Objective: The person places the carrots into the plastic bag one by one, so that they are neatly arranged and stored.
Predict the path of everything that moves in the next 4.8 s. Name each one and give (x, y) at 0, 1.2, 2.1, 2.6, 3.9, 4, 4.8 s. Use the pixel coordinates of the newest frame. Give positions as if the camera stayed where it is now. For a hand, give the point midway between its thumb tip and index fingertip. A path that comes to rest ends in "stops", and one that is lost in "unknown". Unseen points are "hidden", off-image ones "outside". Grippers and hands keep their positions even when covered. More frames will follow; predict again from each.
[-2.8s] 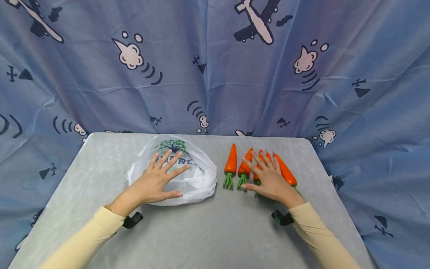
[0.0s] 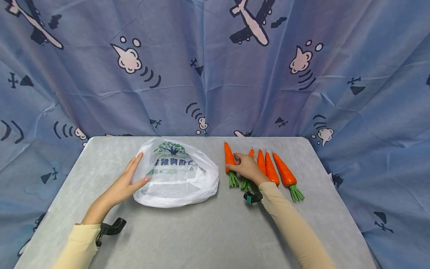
orange carrot with green top: (230, 162) (221, 155) (181, 176) (170, 173) (157, 173) stops
right hand: (237, 159) (228, 154) (190, 174) (177, 170) (165, 171) stops

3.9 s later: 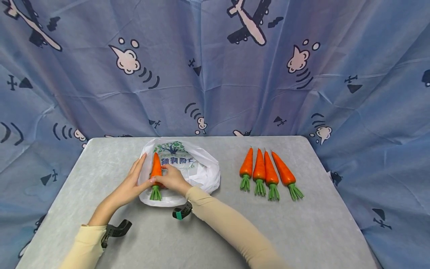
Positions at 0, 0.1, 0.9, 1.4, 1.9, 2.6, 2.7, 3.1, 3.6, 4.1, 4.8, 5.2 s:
right hand: (165, 171) (165, 171) (164, 173) (164, 173) (165, 172) (172, 169) (175, 168) (193, 164) (228, 155) (249, 154) (256, 158) (252, 158)

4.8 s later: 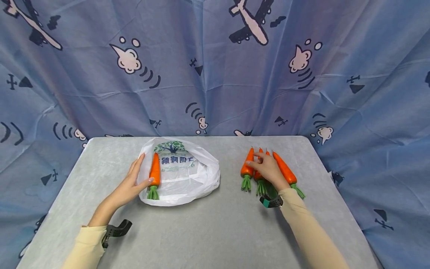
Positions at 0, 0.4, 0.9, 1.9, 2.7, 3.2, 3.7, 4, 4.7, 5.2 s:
orange carrot with green top: (247, 167) (244, 165) (243, 165) (242, 164) (239, 163) (237, 159) (231, 155) (226, 156) (208, 162) (188, 170)
right hand: (257, 158) (253, 158) (252, 154) (249, 159) (246, 159) (244, 154) (238, 151) (233, 152) (213, 159) (195, 167)

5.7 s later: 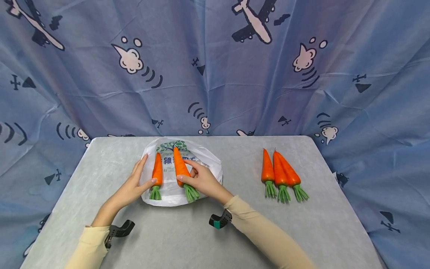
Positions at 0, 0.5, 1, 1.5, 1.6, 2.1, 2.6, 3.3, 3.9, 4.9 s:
orange carrot with green top: (181, 171) (179, 169) (176, 168) (173, 167) (173, 168) (171, 168) (171, 170) stops
right hand: (188, 167) (185, 165) (182, 163) (180, 163) (179, 163) (179, 163) (177, 166) (176, 169) (174, 170) (199, 161)

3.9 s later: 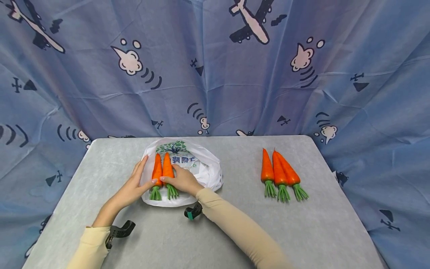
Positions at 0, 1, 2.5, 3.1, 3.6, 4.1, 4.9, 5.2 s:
orange carrot with green top: (267, 170) (267, 170) (267, 170) (262, 169) (260, 168) (259, 168) stops
right hand: (174, 170) (198, 161) (275, 168) (270, 170) (267, 169) (267, 170) (265, 169) (264, 169)

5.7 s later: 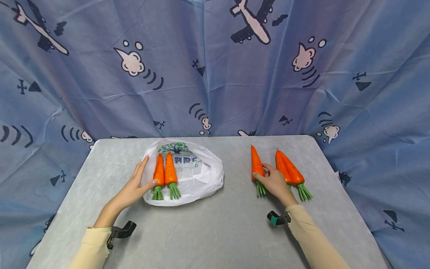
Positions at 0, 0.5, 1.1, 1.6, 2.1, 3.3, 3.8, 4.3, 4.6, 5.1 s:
orange carrot with green top: (257, 168) (253, 167) (240, 166) (230, 166) (219, 168) (196, 169) (188, 167) (183, 165) stops
right hand: (265, 168) (259, 167) (247, 166) (237, 166) (226, 169) (202, 170) (195, 167) (190, 165) (189, 165) (189, 169)

